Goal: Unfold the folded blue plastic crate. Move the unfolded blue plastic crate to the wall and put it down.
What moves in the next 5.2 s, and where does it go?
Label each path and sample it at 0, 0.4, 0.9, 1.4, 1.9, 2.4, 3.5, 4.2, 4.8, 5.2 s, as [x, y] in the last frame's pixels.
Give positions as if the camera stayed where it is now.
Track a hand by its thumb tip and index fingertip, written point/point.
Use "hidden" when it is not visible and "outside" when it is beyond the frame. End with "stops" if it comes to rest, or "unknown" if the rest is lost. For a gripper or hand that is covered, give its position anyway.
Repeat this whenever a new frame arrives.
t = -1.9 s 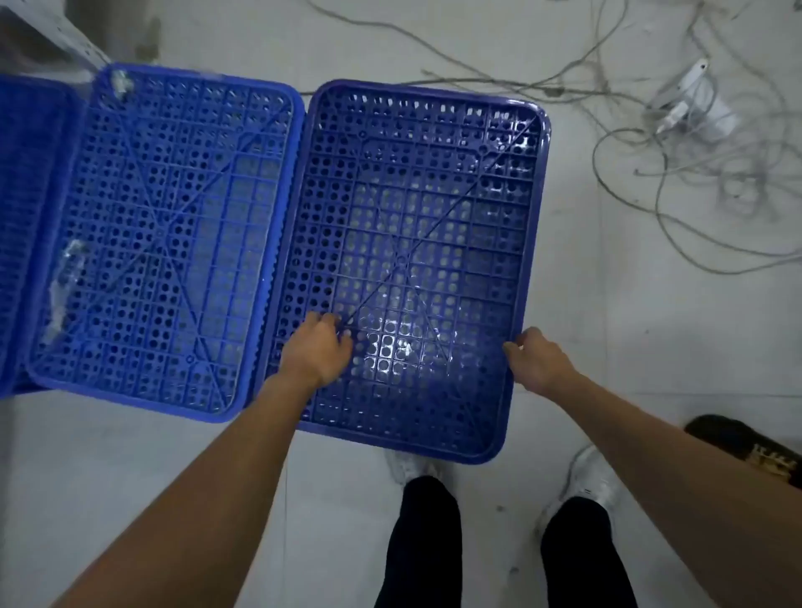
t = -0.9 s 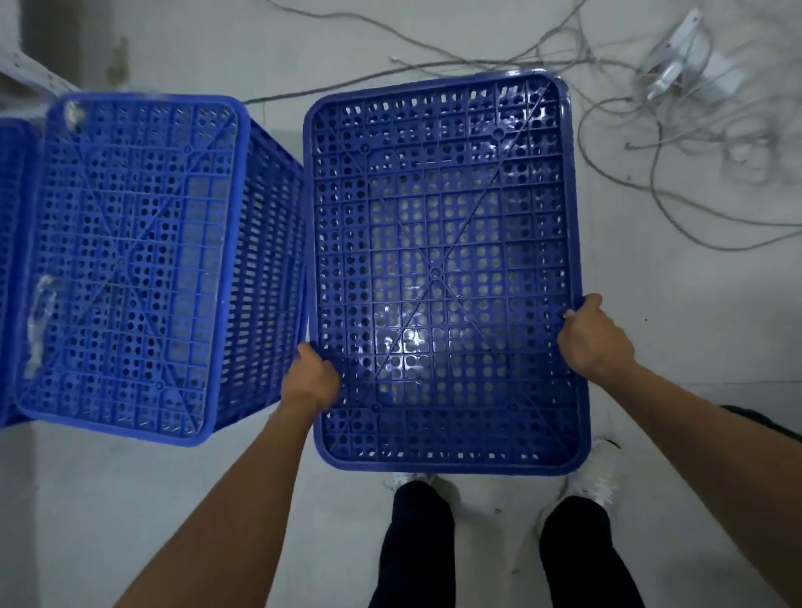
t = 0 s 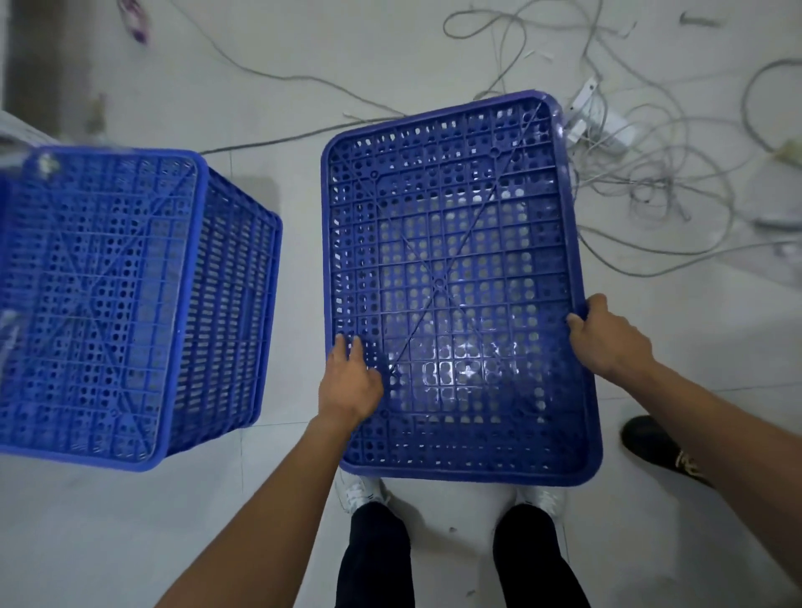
dark blue plastic crate: [454, 288] [408, 296] [352, 300] [334, 297] [380, 308] [467, 310] [379, 311] [349, 318] [377, 315] [373, 317]
left hand: [373, 364]/[353, 334] [448, 353]/[439, 349] [370, 370]/[339, 362] [254, 372]/[225, 355] [288, 390]/[267, 375] [378, 397]/[363, 387] [328, 354]/[327, 348] [292, 372]/[267, 364] [287, 390]/[272, 381] [279, 374]/[269, 360]
right hand: [573, 314]/[590, 314] [478, 314]/[502, 306] [386, 299]/[397, 305] [434, 327]/[462, 338] [499, 316]/[486, 343] [594, 315]/[580, 343] [394, 314]/[406, 318] [331, 333]/[355, 342] [493, 327]/[516, 319] [487, 300]/[497, 288]

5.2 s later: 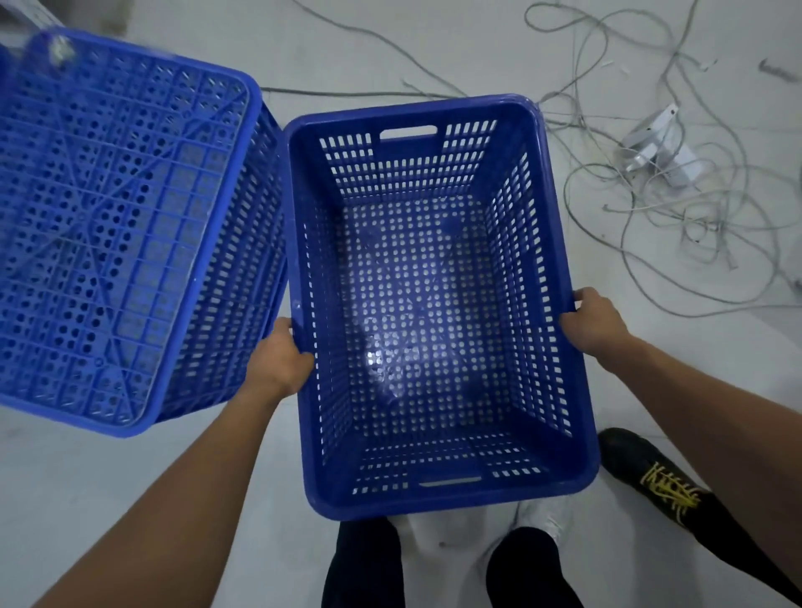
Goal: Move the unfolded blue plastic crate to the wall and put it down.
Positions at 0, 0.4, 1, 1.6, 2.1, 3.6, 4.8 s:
dark blue plastic crate: [429, 307] [438, 325] [534, 517] hidden hidden outside outside
left hand: [309, 352]/[298, 334] [298, 343]/[301, 348] outside unknown
right hand: [560, 312]/[569, 301] [571, 311]/[577, 315] outside unknown

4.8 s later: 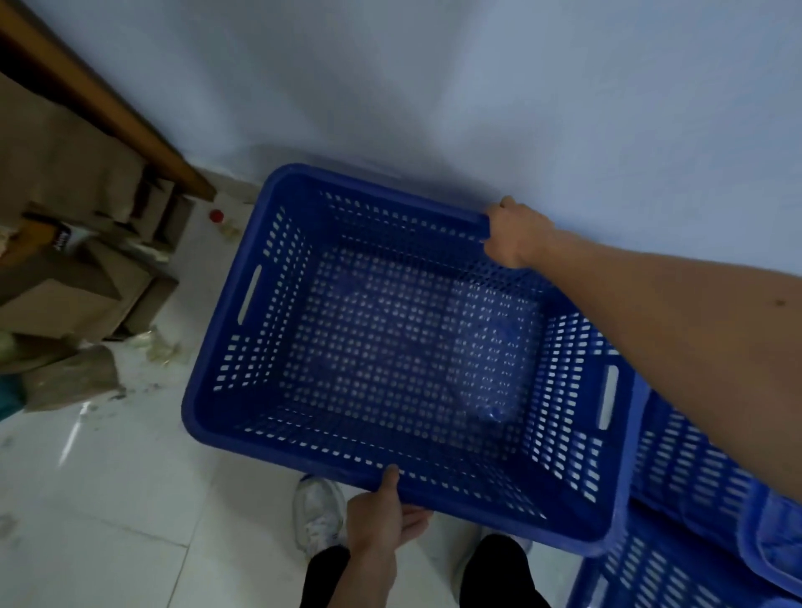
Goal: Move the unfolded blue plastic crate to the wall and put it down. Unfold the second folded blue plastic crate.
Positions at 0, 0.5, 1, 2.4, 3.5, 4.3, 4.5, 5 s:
dark blue plastic crate: [414, 351] [418, 347] [419, 343] [460, 287] stops
lighter blue plastic crate: [670, 570] [670, 570] [670, 570] [670, 570] [670, 570] [670, 570] [670, 570] outside
left hand: [401, 466]/[412, 494] [404, 473]/[371, 493] [383, 492]/[363, 441] outside/[341, 507] unknown
right hand: [486, 239]/[492, 211] [455, 395]/[451, 367] [444, 507]/[443, 467] outside unknown

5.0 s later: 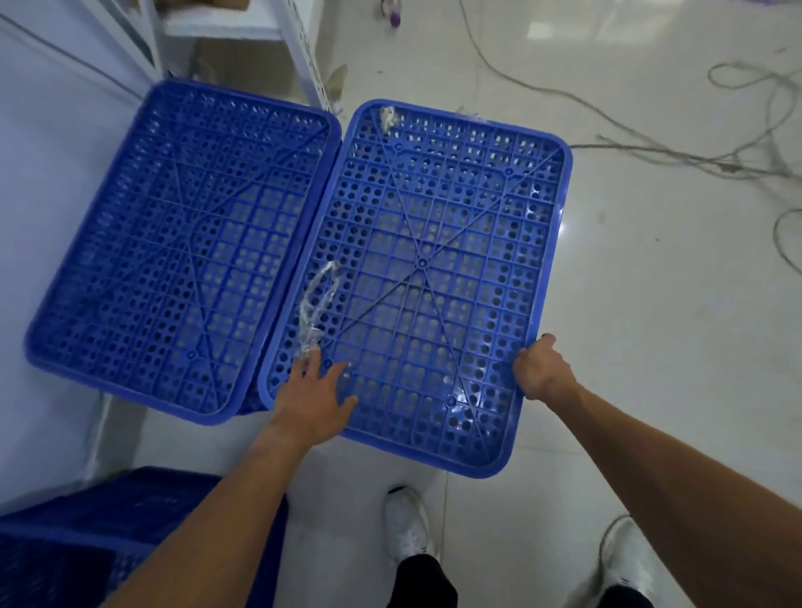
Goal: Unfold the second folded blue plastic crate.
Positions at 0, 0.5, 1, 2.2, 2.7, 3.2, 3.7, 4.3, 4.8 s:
lighter blue plastic crate: [420, 276] [479, 302] [571, 323] [624, 330] [626, 318] [621, 317] [570, 312] [546, 317] [609, 321]
left hand: [355, 394]/[343, 355] [401, 388]/[368, 356] [546, 398]/[485, 390] [705, 444]/[638, 395] [711, 425]/[627, 388] outside [591, 397]/[556, 365] [524, 410]/[507, 385] [595, 410]/[587, 383]
right hand: [524, 355]/[548, 347] [622, 379]/[641, 363] [782, 405]/[795, 396] outside outside outside outside [786, 389]/[731, 404] outside

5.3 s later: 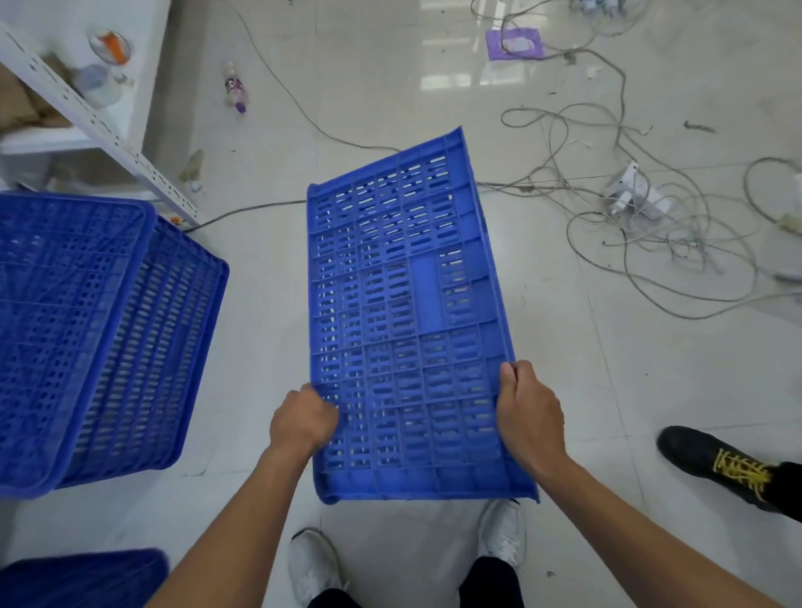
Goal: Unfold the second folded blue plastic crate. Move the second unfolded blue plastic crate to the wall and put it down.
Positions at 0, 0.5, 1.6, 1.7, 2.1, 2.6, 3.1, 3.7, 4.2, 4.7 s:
lighter blue plastic crate: [414, 328] [343, 340] [331, 358] [332, 357] [333, 357] [351, 392] [335, 528] hidden hidden hidden
left hand: [325, 404]/[321, 402] [325, 338]/[329, 346] [244, 426]/[230, 422] [240, 406]/[224, 412] [235, 401]/[218, 394] [190, 425]/[174, 412] outside unknown
right hand: [508, 364]/[503, 382] [325, 384]/[341, 359] [423, 317]/[435, 307] [423, 314]/[435, 307] [426, 315]/[435, 310] [500, 332]/[507, 333] [597, 238]/[615, 256] unknown

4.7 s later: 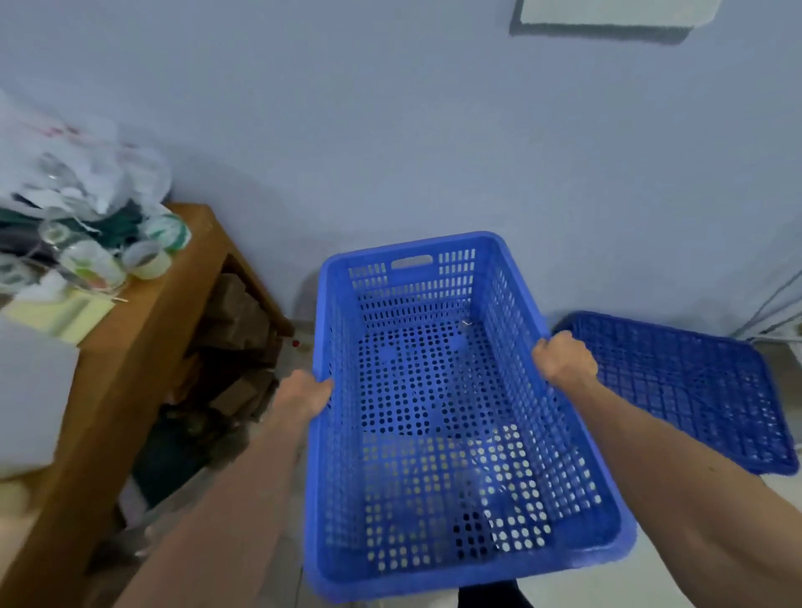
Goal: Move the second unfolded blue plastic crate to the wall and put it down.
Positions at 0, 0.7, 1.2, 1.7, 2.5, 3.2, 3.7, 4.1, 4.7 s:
lighter blue plastic crate: [449, 414] [420, 353] [419, 330] [421, 335] [418, 328] [427, 313] stops
left hand: [330, 381]/[319, 397] [375, 421]/[382, 440] [398, 399]/[403, 423] [364, 413]/[363, 397] [338, 391]/[352, 382] [353, 374]/[363, 369] [354, 381]/[361, 373] [345, 382]/[363, 370] [363, 403]/[366, 365]
right hand: [546, 341]/[559, 352] [453, 280]/[462, 285] [440, 287]/[441, 265] [462, 440]/[459, 426] [486, 415]/[469, 397] [500, 385]/[485, 371] [497, 389]/[490, 371] [506, 391]/[493, 368] [491, 405]/[495, 381]

